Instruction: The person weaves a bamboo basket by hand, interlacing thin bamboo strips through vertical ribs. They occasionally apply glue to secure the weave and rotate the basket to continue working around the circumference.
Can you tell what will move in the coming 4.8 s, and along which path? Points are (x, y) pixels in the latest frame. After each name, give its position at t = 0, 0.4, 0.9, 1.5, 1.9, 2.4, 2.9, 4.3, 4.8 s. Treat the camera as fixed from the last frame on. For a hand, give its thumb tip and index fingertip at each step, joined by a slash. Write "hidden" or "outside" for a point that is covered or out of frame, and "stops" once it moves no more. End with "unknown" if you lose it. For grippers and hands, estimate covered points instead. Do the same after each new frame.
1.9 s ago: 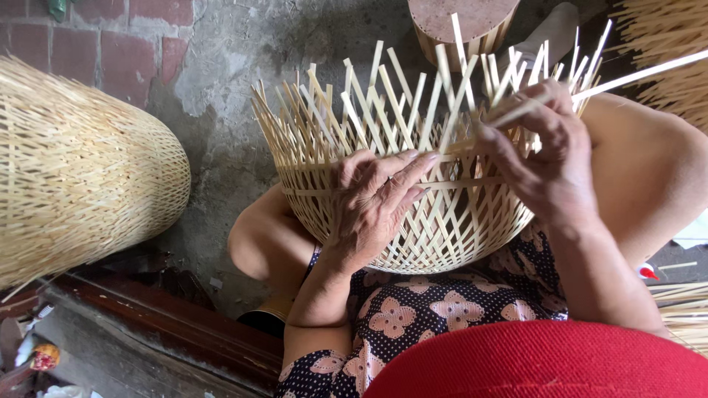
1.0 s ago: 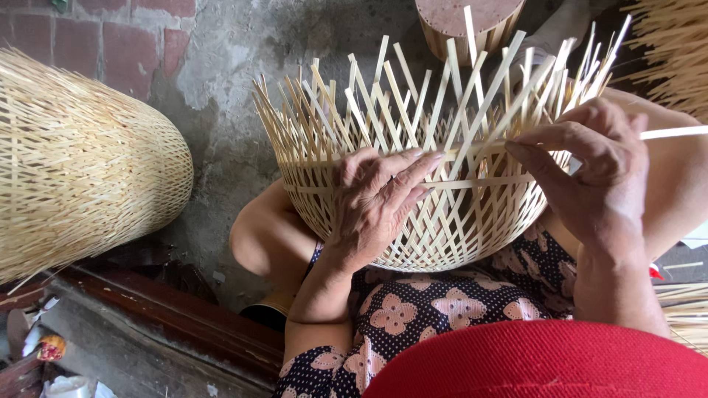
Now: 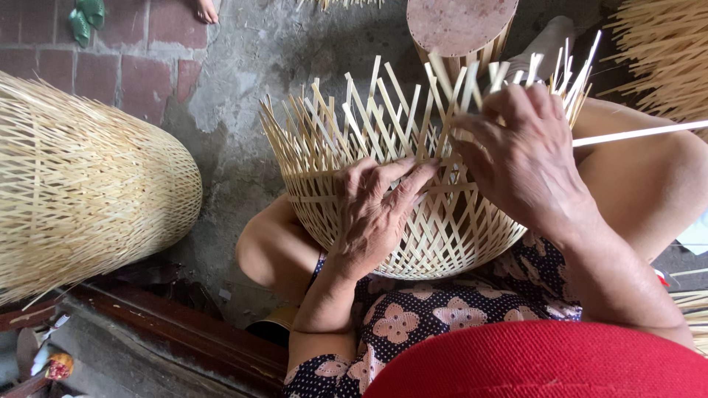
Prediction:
bowl-shaped open-weave bamboo basket: (426, 188) (424, 190) (426, 192) (426, 187) (425, 187) (429, 182) (430, 179) (426, 180) (441, 179)
long thin bamboo weaving strip: (581, 142) (575, 138) (570, 149) (577, 144) (563, 146) (560, 144) (563, 140) (561, 142) (592, 141)
right hand: (456, 149)/(460, 130) (461, 142)/(467, 137) (431, 161)/(426, 132) (440, 141)/(441, 127) (524, 196)/(520, 160) (509, 236)/(505, 182) (501, 235)/(505, 176) (516, 221)/(523, 169) (546, 199)/(546, 197)

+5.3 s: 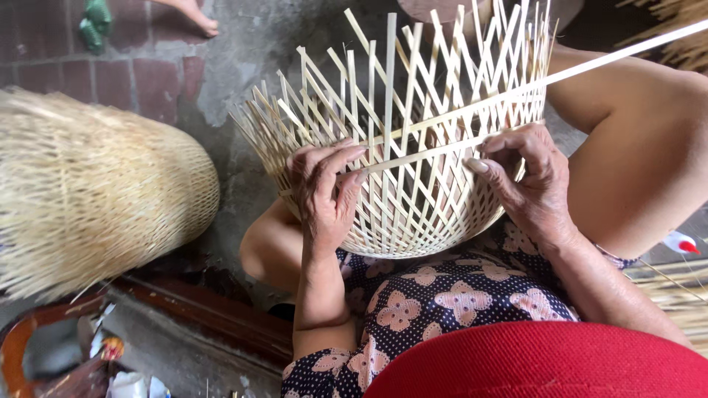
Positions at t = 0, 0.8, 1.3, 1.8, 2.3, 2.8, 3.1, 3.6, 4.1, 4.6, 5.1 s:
bowl-shaped open-weave bamboo basket: (404, 155) (410, 144) (403, 148) (421, 137) (423, 121) (413, 131) (422, 135) (403, 144) (398, 145) (386, 148) (396, 146)
long thin bamboo weaving strip: (537, 85) (556, 46) (522, 55) (531, 59) (582, 15) outside (536, 37) (511, 38) (451, 111) (472, 64) (486, 97)
left hand: (367, 169)/(357, 148) (345, 168)/(335, 149) (286, 64)/(244, 31) (255, 9)/outside (252, 12)/outside (278, 120)/(254, 103) (372, 148)/(337, 115) (388, 125)/(374, 107) (393, 124)/(378, 113) (408, 128)/(369, 94) (399, 125)/(379, 114)
right hand: (473, 166)/(487, 152) (552, 94)/(538, 59) (533, 109)/(534, 64) (582, 77)/(539, 82) (638, 55)/(590, 41) (619, 58)/(576, 67) (611, 53)/(597, 47) (463, 93)/(462, 86) (429, 118)/(415, 77) (401, 119)/(400, 101) (408, 118)/(403, 78)

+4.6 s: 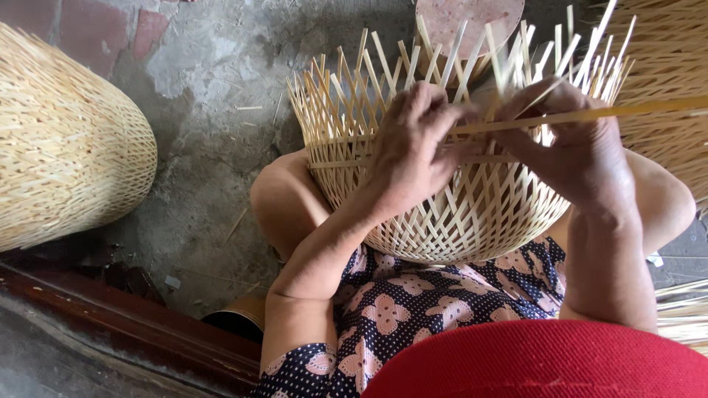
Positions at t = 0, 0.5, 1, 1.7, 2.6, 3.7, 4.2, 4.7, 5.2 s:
long thin bamboo weaving strip: (575, 115) (581, 146) (581, 144) (590, 130) (538, 135) (577, 140) (587, 128) (569, 138) (581, 144)
left hand: (471, 150)/(465, 104) (472, 144)/(471, 126) (468, 140)/(475, 111) (471, 128)/(463, 100) (477, 143)/(477, 109) (482, 175)/(467, 64) (485, 170)/(460, 79) (441, 122)/(427, 87) (446, 132)/(457, 112)
right hand: (492, 138)/(503, 122) (488, 139)/(503, 102) (499, 148)/(502, 128) (524, 113)/(532, 106) (522, 106)/(530, 99) (525, 118)/(525, 117) (528, 142)/(545, 142) (550, 132)/(567, 137) (527, 137)/(551, 141)

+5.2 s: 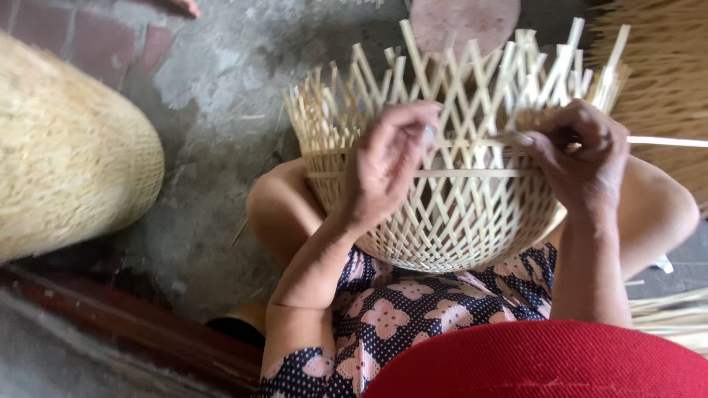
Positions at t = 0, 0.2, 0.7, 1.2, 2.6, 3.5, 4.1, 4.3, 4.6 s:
bowl-shaped open-weave bamboo basket: (448, 168) (464, 165) (453, 167) (459, 169) (459, 166) (450, 163) (452, 172) (448, 171) (446, 171)
long thin bamboo weaving strip: (570, 140) (567, 142) (599, 121) (622, 136) (602, 153) (597, 128) (554, 144) (596, 141) (614, 139)
left hand: (429, 134)/(437, 114) (397, 114)/(394, 91) (458, 154)/(465, 114) (468, 149)/(471, 129) (476, 156)/(483, 99) (471, 155)/(483, 96) (478, 175)/(476, 115) (478, 176)/(469, 113) (477, 176)/(476, 119)
right hand: (516, 135)/(540, 139) (536, 134)/(559, 143) (581, 128)/(589, 130) (492, 148)/(496, 137) (522, 117)/(526, 118) (553, 144)/(555, 139) (538, 141)/(551, 142) (530, 140)/(555, 135) (490, 127)/(499, 114)

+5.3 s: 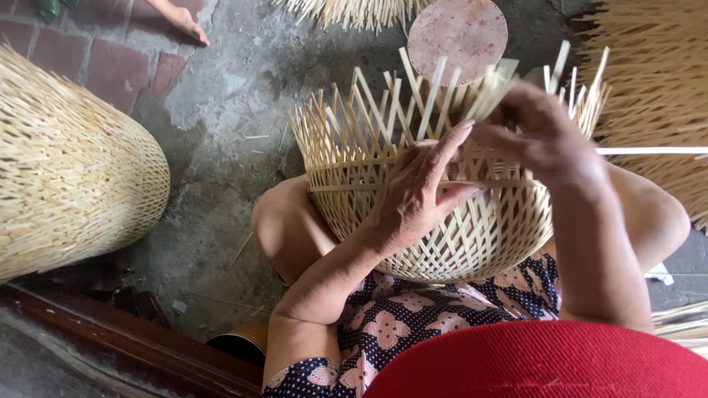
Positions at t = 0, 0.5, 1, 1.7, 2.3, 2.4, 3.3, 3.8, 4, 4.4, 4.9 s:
bowl-shaped open-weave bamboo basket: (442, 186) (447, 186) (430, 178) (432, 184) (425, 182) (419, 182) (447, 180) (452, 170) (450, 171) (449, 183) (471, 184)
long thin bamboo weaving strip: (600, 151) (594, 153) (551, 141) (549, 146) (553, 148) (551, 149) (555, 158) (533, 146) (527, 143) (532, 156) (615, 143)
left hand: (480, 193)/(460, 129) (487, 196)/(458, 123) (433, 147)/(412, 111) (417, 146)/(406, 112) (422, 180)/(388, 144) (421, 179)/(388, 144) (430, 190)/(403, 147) (416, 257)/(389, 205) (414, 271)/(381, 209) (418, 234)/(408, 192) (482, 171)/(500, 135)
right hand: (470, 134)/(470, 132) (459, 143)/(464, 131) (477, 192)/(503, 145) (472, 197)/(483, 151) (434, 134)/(432, 124) (432, 137)/(432, 123) (567, 149)/(580, 158) (548, 140)/(563, 150) (543, 142)/(556, 153) (532, 146)/(542, 158) (576, 147)/(578, 148)

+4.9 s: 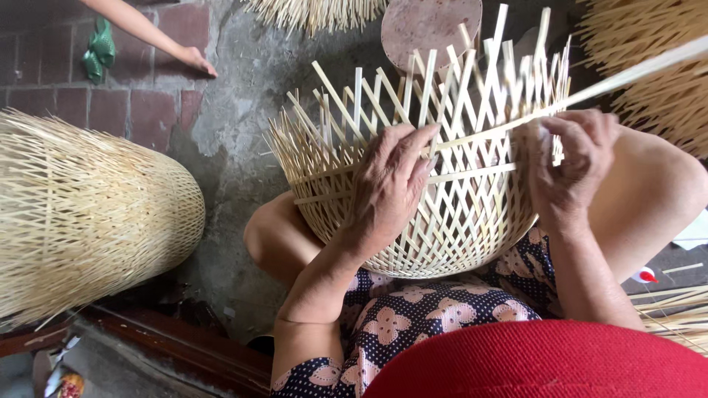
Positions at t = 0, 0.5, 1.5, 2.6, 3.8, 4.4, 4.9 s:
bowl-shaped open-weave bamboo basket: (423, 177) (431, 181) (433, 179) (439, 177) (422, 181) (417, 187) (409, 185)
long thin bamboo weaving strip: (564, 104) (573, 140) (570, 126) (495, 152) (571, 148) (591, 117) (651, 132)
left hand: (433, 161)/(431, 126) (438, 163)/(434, 145) (439, 166)/(437, 150) (453, 162)/(448, 129) (452, 163)/(446, 125) (412, 175)/(401, 113) (415, 178)/(397, 123)
right hand: (529, 114)/(533, 115) (454, 151)/(450, 112) (471, 147)/(476, 120) (505, 146)/(501, 139) (470, 144)/(470, 132) (437, 161)/(442, 139) (425, 157)/(438, 146)

